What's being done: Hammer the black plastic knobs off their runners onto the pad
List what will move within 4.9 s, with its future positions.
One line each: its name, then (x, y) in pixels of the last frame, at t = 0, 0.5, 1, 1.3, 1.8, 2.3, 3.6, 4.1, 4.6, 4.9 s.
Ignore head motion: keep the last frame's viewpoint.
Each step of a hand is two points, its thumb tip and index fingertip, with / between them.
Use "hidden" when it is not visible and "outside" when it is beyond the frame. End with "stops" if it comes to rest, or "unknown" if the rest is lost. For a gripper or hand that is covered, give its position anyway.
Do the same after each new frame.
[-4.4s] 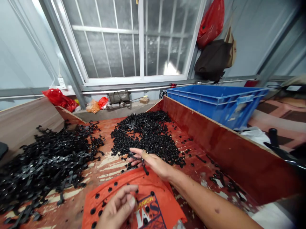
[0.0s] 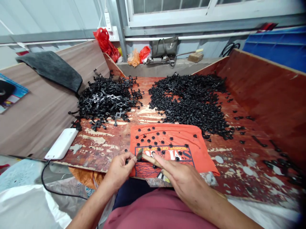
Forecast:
green-headed hammer with wooden handle: (154, 162) (154, 162) (165, 150) (167, 156) (167, 156) (165, 154) (153, 155) (165, 140) (157, 149) (151, 156)
black plastic cross-shaped runner: (131, 160) (132, 161) (130, 154) (135, 155) (139, 153) (140, 153) (138, 154) (136, 155) (137, 158) (137, 159)
left hand: (137, 157)/(134, 166) (136, 157)/(133, 167) (129, 157)/(131, 147) (132, 154)/(130, 163) (137, 147)/(134, 160) (139, 149)/(133, 160) (138, 149)/(135, 161) (135, 150)/(131, 159) (137, 152)/(132, 165) (136, 152)/(135, 164)
right hand: (166, 170)/(153, 154) (169, 171)/(155, 154) (172, 163)/(162, 144) (178, 167)/(166, 149) (178, 166)/(167, 149) (175, 163)/(162, 147) (164, 161)/(154, 145) (171, 151)/(162, 133) (168, 158)/(155, 143) (164, 164)/(153, 149)

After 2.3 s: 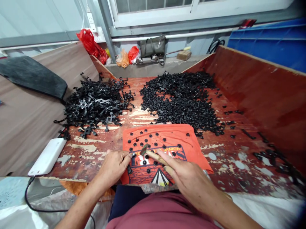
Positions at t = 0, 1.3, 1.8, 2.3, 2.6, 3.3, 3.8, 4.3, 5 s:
green-headed hammer with wooden handle: (157, 158) (145, 160) (156, 144) (148, 154) (143, 161) (147, 163) (145, 172) (144, 154) (156, 153)
black plastic cross-shaped runner: (132, 158) (130, 160) (128, 161) (130, 164) (129, 165) (119, 165) (116, 157) (145, 169) (147, 180)
left hand: (131, 154)/(125, 167) (130, 154)/(128, 167) (127, 156)/(123, 167) (129, 158)/(125, 172) (128, 158)/(128, 170) (117, 174)/(114, 166) (122, 156)/(124, 155) (142, 170)/(144, 172) (131, 184)/(145, 179)
right hand: (168, 167)/(154, 151) (157, 165)/(146, 149) (163, 154)/(152, 137) (160, 162)/(145, 147) (157, 169)/(145, 153) (157, 170)/(146, 155) (158, 176)/(145, 162) (151, 166)/(148, 166) (161, 168)/(157, 168)

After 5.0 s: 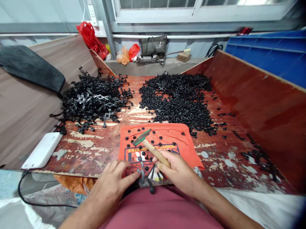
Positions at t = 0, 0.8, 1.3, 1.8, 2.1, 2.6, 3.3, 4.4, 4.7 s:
green-headed hammer with wooden handle: (153, 149) (153, 178) (169, 175) (179, 167) (175, 167) (172, 168) (169, 166) (146, 150) (140, 141)
black plastic cross-shaped runner: (144, 174) (144, 200) (143, 195) (115, 172) (131, 170) (122, 183) (115, 153) (123, 146) (123, 148)
left hand: (128, 178)/(141, 174) (150, 207)/(144, 184) (136, 198)/(130, 165) (125, 157)/(123, 161) (140, 175)/(133, 149) (129, 185)/(128, 159) (125, 149)/(121, 142) (129, 144)/(125, 141) (128, 144)/(123, 142)
right hand: (158, 164)/(154, 163) (149, 212)/(148, 194) (152, 197)/(158, 191) (173, 182)/(169, 176) (173, 178)/(169, 176) (171, 182)/(167, 179) (171, 179)/(165, 174) (155, 159)/(144, 144) (152, 153)/(140, 139)

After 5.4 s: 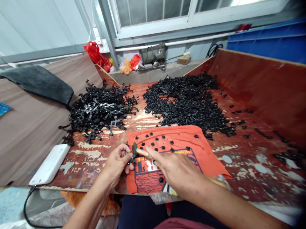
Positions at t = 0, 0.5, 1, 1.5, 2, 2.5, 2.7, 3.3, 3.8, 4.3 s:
green-headed hammer with wooden handle: (146, 154) (165, 149) (164, 151) (129, 145) (145, 143) (177, 165) (176, 166) (171, 165) (169, 166) (156, 164)
black plastic cross-shaped runner: (131, 157) (124, 145) (125, 146) (91, 162) (117, 164) (134, 164) stops
left hand: (136, 151)/(130, 153) (130, 145)/(122, 138) (130, 142)/(122, 137) (92, 158)/(84, 158) (123, 157)/(113, 156) (141, 156)/(130, 152) (142, 155)/(131, 152) (140, 156)/(130, 154) (141, 155)/(131, 154) (140, 155)/(133, 156)
right hand: (160, 161)/(145, 147) (175, 158)/(161, 142) (174, 157)/(160, 145) (137, 143)/(136, 145) (153, 154)/(148, 152) (188, 176)/(174, 162) (187, 176)/(173, 162) (182, 177)/(170, 169) (179, 175)/(167, 164) (169, 172)/(156, 155)

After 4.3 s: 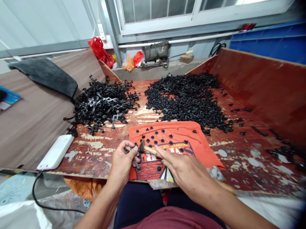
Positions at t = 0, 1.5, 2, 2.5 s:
green-headed hammer with wooden handle: (155, 153) (201, 146) (197, 144) (197, 144)
right hand: (167, 160)/(155, 145) (203, 155)/(192, 144) (202, 159)/(191, 147) (204, 160)/(195, 156)

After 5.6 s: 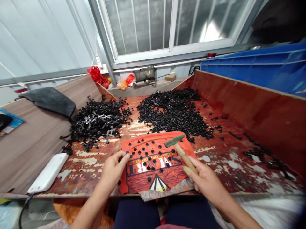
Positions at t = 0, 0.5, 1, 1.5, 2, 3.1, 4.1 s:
green-headed hammer with wooden handle: (183, 155) (183, 155) (179, 154) (145, 148) (140, 150) (141, 154) (173, 166)
black plastic cross-shaped runner: (124, 157) (126, 150) (129, 152) (129, 150) (128, 149) (129, 153) (137, 159)
left hand: (130, 154)/(127, 163) (131, 147)/(128, 154) (133, 149)/(130, 158) (128, 147)/(129, 155) (128, 148)/(130, 156) (128, 149)/(130, 156) (139, 154)/(136, 162)
right hand: (183, 166)/(177, 156) (182, 164)/(178, 155) (181, 162)/(175, 151) (152, 153)/(142, 141) (148, 154)/(138, 143) (148, 158)/(139, 147) (182, 173)/(171, 160)

